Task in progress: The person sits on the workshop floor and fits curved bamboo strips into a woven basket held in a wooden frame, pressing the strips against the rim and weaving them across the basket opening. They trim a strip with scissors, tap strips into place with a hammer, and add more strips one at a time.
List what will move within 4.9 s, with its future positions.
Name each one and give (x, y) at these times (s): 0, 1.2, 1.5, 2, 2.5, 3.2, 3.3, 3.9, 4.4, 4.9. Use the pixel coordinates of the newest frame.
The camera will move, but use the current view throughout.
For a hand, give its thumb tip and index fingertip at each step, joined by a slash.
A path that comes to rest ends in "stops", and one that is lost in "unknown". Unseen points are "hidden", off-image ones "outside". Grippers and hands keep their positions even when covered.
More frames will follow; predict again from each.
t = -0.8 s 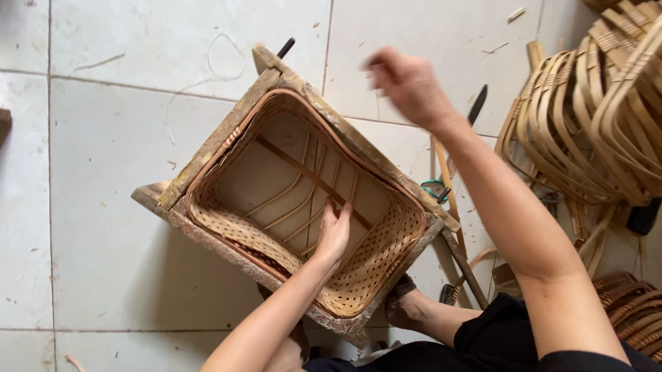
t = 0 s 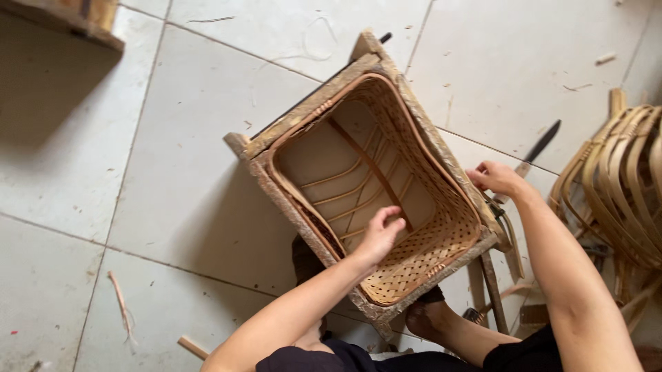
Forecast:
woven basket in wooden frame: (370, 186) (370, 186) (370, 186) (370, 186) (370, 186) (370, 186) (370, 186) (370, 186) (356, 189) (345, 155)
flat bamboo strip: hidden (364, 176) (359, 183) (359, 177) (353, 184) (348, 179) (347, 180) (368, 150) stops
claw hammer with wooden handle: (490, 279) (490, 279) (490, 279) (490, 279) (490, 279) (490, 279) (490, 279) (490, 279) (502, 270) (532, 178)
left hand: (405, 220)/(401, 207) (379, 229)/(389, 235) (379, 228)/(390, 231) (386, 225)/(397, 223) (381, 229)/(368, 203) (397, 212)/(377, 195) (398, 210)/(379, 194) (312, 128)/(288, 82) (296, 120)/(274, 107) (254, 114)/(234, 117)
right hand: (465, 175)/(471, 175) (352, 161)/(355, 162) (342, 166)/(348, 165) (341, 161)/(347, 159) (338, 155)/(338, 142) (333, 153)/(331, 133) (330, 150)/(326, 129) (503, 239)/(511, 230) (477, 260)/(481, 258) (501, 157)/(505, 150)

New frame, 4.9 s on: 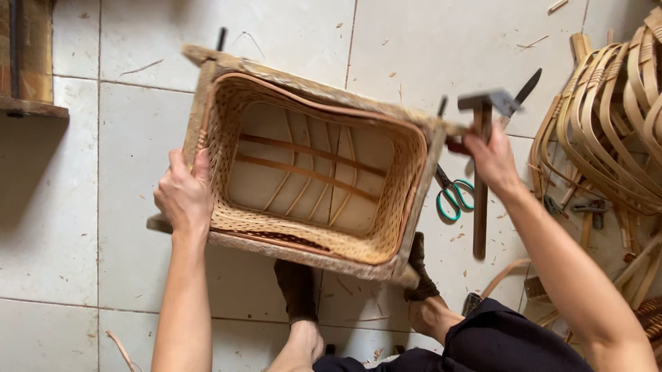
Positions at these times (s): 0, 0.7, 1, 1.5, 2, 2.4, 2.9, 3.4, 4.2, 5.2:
woven basket in wooden frame: (308, 167) (320, 174) (319, 176) (320, 182) (337, 175) (344, 168) (334, 175) (325, 179) (273, 188) (310, 170)
claw hammer with wooden handle: (482, 160) (412, 183) (427, 228) (374, 230) (304, 236) (293, 180) (534, 131) (517, 184) (506, 170) (506, 170)
left hand: (205, 150)/(189, 156) (220, 192)/(201, 193) (220, 197)/(205, 199) (207, 204)/(207, 199) (215, 197)/(209, 190) (219, 194)/(210, 186) (209, 188)/(208, 179) (215, 189)/(211, 171) (130, 211)/(118, 193) (350, 187)/(333, 147)
right hand: (467, 134)/(470, 125) (389, 185)/(392, 183) (388, 211)/(394, 211) (350, 243)/(362, 243) (272, 247)/(282, 242) (270, 181)/(276, 182) (533, 103)/(526, 124) (474, 147)/(485, 136) (428, 150)/(428, 122) (419, 170)/(403, 170)

